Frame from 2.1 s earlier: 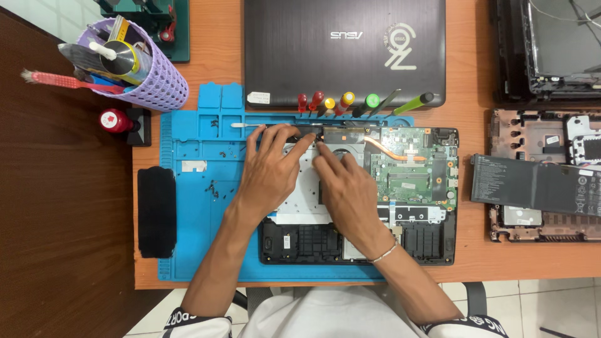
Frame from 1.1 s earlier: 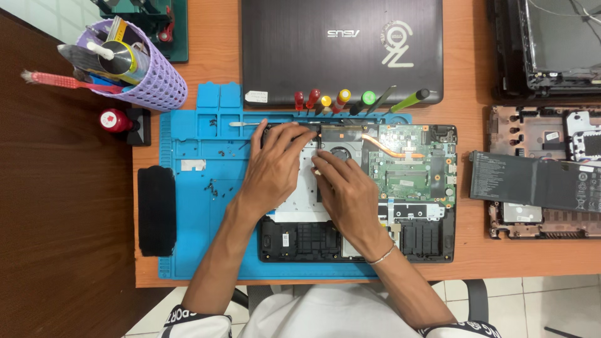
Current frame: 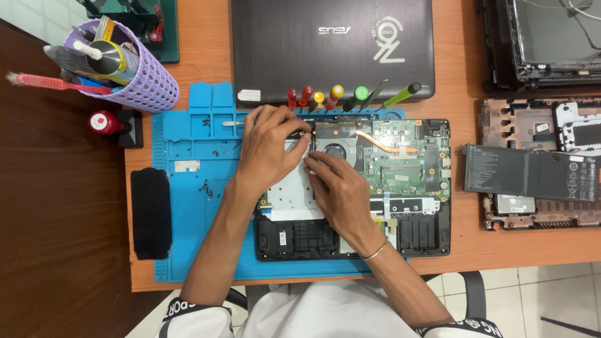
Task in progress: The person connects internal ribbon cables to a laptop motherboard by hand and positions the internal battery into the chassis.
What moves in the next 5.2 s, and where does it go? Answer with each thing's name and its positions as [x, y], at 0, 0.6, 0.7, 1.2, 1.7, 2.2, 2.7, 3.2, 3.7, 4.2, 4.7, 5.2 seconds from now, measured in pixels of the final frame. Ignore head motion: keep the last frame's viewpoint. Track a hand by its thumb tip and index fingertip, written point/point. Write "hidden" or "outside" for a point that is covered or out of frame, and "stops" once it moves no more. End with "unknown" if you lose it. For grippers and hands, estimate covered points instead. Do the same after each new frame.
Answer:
left hand: [307, 136]/[306, 131] [311, 137]/[304, 130] [311, 136]/[304, 129] [309, 138]/[304, 131] [309, 139]/[305, 130] [311, 141]/[305, 131] [295, 134]/[305, 132] [291, 138]/[307, 126] [290, 145]/[308, 133] [287, 141]/[304, 127] [288, 146]/[307, 133] [293, 153]/[309, 139]
right hand: [309, 173]/[306, 157] [304, 168]/[300, 153] [307, 170]/[301, 154] [302, 164]/[299, 150] [318, 169]/[317, 160] [326, 166]/[326, 156] [325, 171]/[324, 161] [321, 171]/[321, 161] [321, 171]/[321, 162] [314, 173]/[319, 157] [313, 174]/[318, 158] [323, 185]/[323, 165]

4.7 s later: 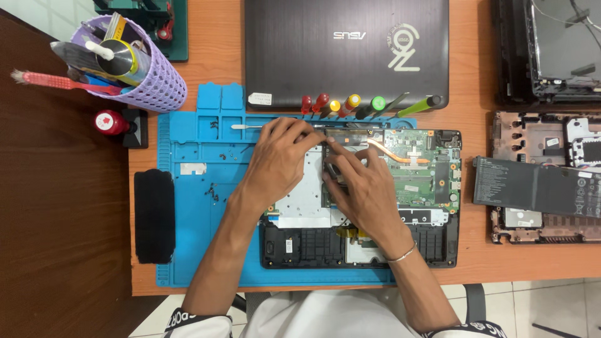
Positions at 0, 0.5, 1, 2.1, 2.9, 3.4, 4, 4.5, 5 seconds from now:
left hand: [301, 148]/[320, 137] [305, 155]/[322, 143] [324, 187]/[327, 173] [318, 179]/[317, 175] [328, 183]/[330, 175] [318, 174]/[321, 168] [323, 177]/[322, 168] [308, 175]/[324, 174] [312, 175]/[326, 176]
right hand: [325, 178]/[331, 162] [334, 190]/[336, 170] [345, 185]/[344, 171] [334, 193]/[335, 182] [342, 189]/[343, 170] [331, 196]/[336, 180] [335, 192]/[338, 180] [338, 190]/[342, 180] [334, 195]/[336, 182]

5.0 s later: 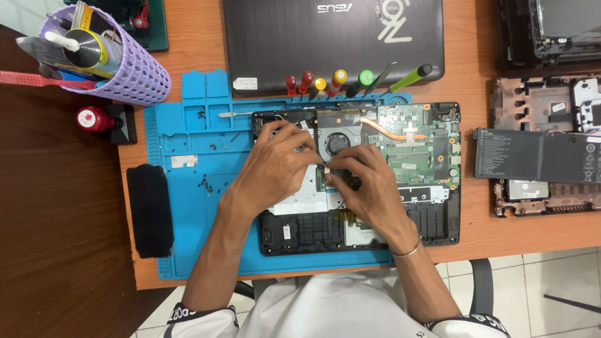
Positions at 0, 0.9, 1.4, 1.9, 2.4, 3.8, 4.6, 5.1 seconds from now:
left hand: [305, 161]/[319, 161] [309, 153]/[321, 160] [310, 168]/[311, 162] [316, 176]/[313, 167] [318, 180]/[315, 171] stops

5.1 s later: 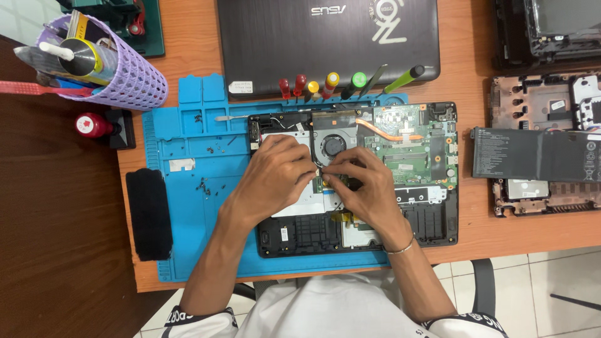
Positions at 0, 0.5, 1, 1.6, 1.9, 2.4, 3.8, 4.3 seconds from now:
right hand: [327, 179]/[325, 169] [327, 178]/[325, 168] [328, 178]/[325, 168] [327, 179]/[325, 169] [327, 179]/[326, 169] [335, 175]/[325, 165] [333, 169]/[313, 158] [334, 169]/[314, 156]

